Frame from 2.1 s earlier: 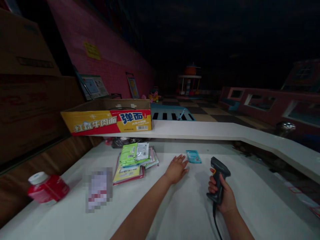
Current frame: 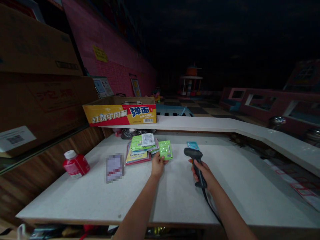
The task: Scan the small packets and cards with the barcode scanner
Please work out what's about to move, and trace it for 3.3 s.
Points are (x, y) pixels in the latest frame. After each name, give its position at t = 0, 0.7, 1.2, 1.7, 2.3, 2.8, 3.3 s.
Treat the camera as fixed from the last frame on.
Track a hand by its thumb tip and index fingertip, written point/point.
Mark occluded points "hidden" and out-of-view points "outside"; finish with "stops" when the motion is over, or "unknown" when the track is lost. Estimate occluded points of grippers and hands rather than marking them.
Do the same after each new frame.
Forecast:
black barcode scanner: (197, 165) (192, 173) (204, 159) (207, 160) (207, 159) (204, 160) (205, 162)
small green packet: (166, 150) (165, 149) (172, 156) (176, 156) (184, 145) (186, 146) (186, 146)
left hand: (166, 155)/(164, 154) (166, 155)/(163, 153) (171, 160)/(169, 157) (176, 165)/(178, 163) (184, 154)/(186, 151) (182, 153)/(184, 148) (150, 139)/(143, 139)
right hand: (194, 160)/(191, 161) (185, 171)/(187, 174) (199, 155)/(199, 155) (205, 156)/(203, 156) (206, 154)/(202, 155) (203, 155)/(200, 156) (203, 158)/(200, 158)

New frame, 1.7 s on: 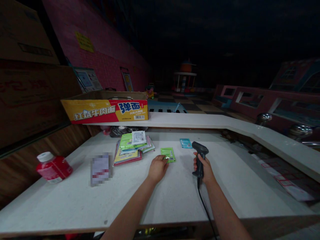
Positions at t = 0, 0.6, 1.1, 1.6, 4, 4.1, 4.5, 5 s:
black barcode scanner: (199, 157) (199, 157) (197, 158) (197, 160) (188, 171) (190, 168) (199, 160) (198, 159)
small green packet: (168, 155) (176, 142) (179, 144) stops
small white packet: (138, 137) (138, 137) (138, 137) (139, 137) hidden (161, 153) (161, 153) (172, 147)
left hand: (168, 164)/(170, 161) (177, 151)/(178, 148) (174, 151)/(177, 146) (141, 137)/(133, 137) unknown
right hand: (198, 154)/(195, 153) (198, 152)/(194, 152) (196, 153)/(192, 153) (195, 156)/(192, 156) (184, 177)/(183, 173) (186, 169)/(184, 167) (198, 156)/(194, 157) (198, 154)/(194, 155)

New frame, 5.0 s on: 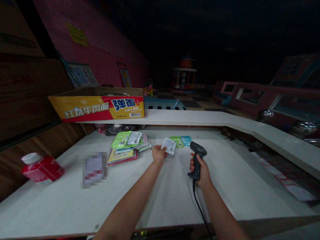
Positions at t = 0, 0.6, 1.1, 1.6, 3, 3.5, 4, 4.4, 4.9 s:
black barcode scanner: (197, 159) (197, 158) (197, 160) (197, 162) (188, 166) (181, 180) (192, 164) (198, 160) (200, 159)
small white packet: (169, 146) (176, 142) stops
small green packet: (121, 139) (121, 139) (121, 139) (122, 140) (156, 148) (155, 148) (155, 148) (156, 149) (174, 141)
left hand: (166, 147)/(165, 147) (174, 149)/(172, 144) (169, 146)/(169, 143) (123, 142)/(112, 143) (154, 153)/(153, 153) (153, 153)/(152, 152) (155, 152)/(152, 153) (156, 152)/(154, 153) (174, 143)/(172, 144)
right hand: (197, 154)/(192, 155) (197, 154)/(192, 155) (195, 155)/(192, 156) (195, 158)/(192, 158) (186, 162)/(183, 162) (175, 179)/(176, 179) (188, 160)/(186, 160) (198, 157)/(194, 157) (201, 154)/(197, 155)

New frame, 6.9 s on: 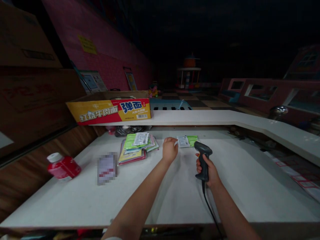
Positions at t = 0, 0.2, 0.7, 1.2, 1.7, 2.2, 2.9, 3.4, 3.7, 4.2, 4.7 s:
black barcode scanner: (203, 159) (203, 159) (204, 160) (203, 160) (199, 162) (191, 171) (200, 164) (206, 160) (213, 161) (210, 159) (210, 159)
small white packet: (142, 138) (142, 138) (142, 139) (159, 141) (169, 152) (168, 152) (168, 151) (171, 153) (183, 143) (193, 137) (192, 138)
left hand: (177, 144)/(179, 141) (156, 141)/(157, 137) (144, 141)/(135, 141) (155, 144)/(151, 140) (164, 154)/(164, 149) (162, 154)/(164, 148) (162, 155)/(164, 149) (166, 154)/(168, 152) (178, 146)/(179, 144) (192, 142)/(193, 138) (191, 145)/(192, 142)
right hand: (202, 154)/(197, 155) (201, 156)/(197, 156) (203, 156)/(199, 157) (202, 156)/(198, 156) (196, 157)/(194, 158) (185, 175)/(187, 173) (198, 159)/(195, 160) (207, 156)/(202, 157) (214, 155)/(209, 156) (210, 154)/(207, 155) (209, 153)/(205, 155)

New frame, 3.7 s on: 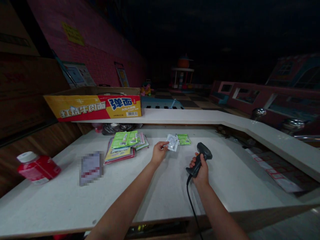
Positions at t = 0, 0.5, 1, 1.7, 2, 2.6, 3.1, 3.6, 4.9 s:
black barcode scanner: (201, 159) (198, 157) (198, 157) (194, 160) (195, 160) (194, 160) (184, 167) (178, 178) (193, 160)
small white packet: (173, 142) (183, 137) (182, 137) stops
small green packet: (119, 139) (119, 139) (119, 139) (120, 138) (120, 140) (151, 145) (151, 147) (151, 148) (169, 138)
left hand: (168, 145)/(169, 143) (182, 141)/(183, 137) (181, 144)/(182, 141) (131, 140)/(127, 135) (124, 144)/(112, 146) (150, 148)/(145, 150) (150, 150)/(146, 151) (150, 150)/(146, 151) (167, 140)/(164, 141)
right hand: (201, 153)/(197, 155) (198, 152)/(195, 154) (197, 152)/(194, 153) (192, 156)/(190, 156) (193, 157)/(191, 157) (191, 157)/(190, 157) (179, 164)/(178, 163) (170, 176)/(173, 176) (192, 154)/(189, 156)

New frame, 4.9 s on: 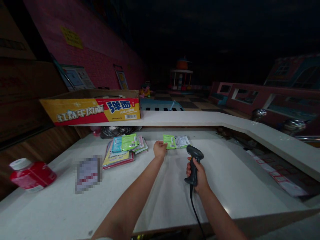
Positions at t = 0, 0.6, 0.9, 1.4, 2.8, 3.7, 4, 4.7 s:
black barcode scanner: (194, 163) (193, 163) (193, 164) (193, 166) (190, 167) (180, 179) (188, 168) (195, 164)
small green packet: (130, 141) (130, 141) (130, 141) (129, 143) (154, 150) (153, 149) (153, 150) (165, 143)
left hand: (167, 143)/(164, 144) (171, 146)/(170, 145) (160, 141)/(158, 136) (133, 144)/(121, 145) (151, 154)/(149, 154) (151, 153)/(148, 153) (151, 153)/(148, 153) (166, 146)/(161, 146)
right hand: (193, 158)/(189, 159) (191, 158)/(189, 159) (190, 159)/(188, 161) (191, 163)/(189, 163) (187, 164)/(185, 162) (173, 177)/(175, 177) (186, 164)/(183, 164) (196, 159)/(190, 160)

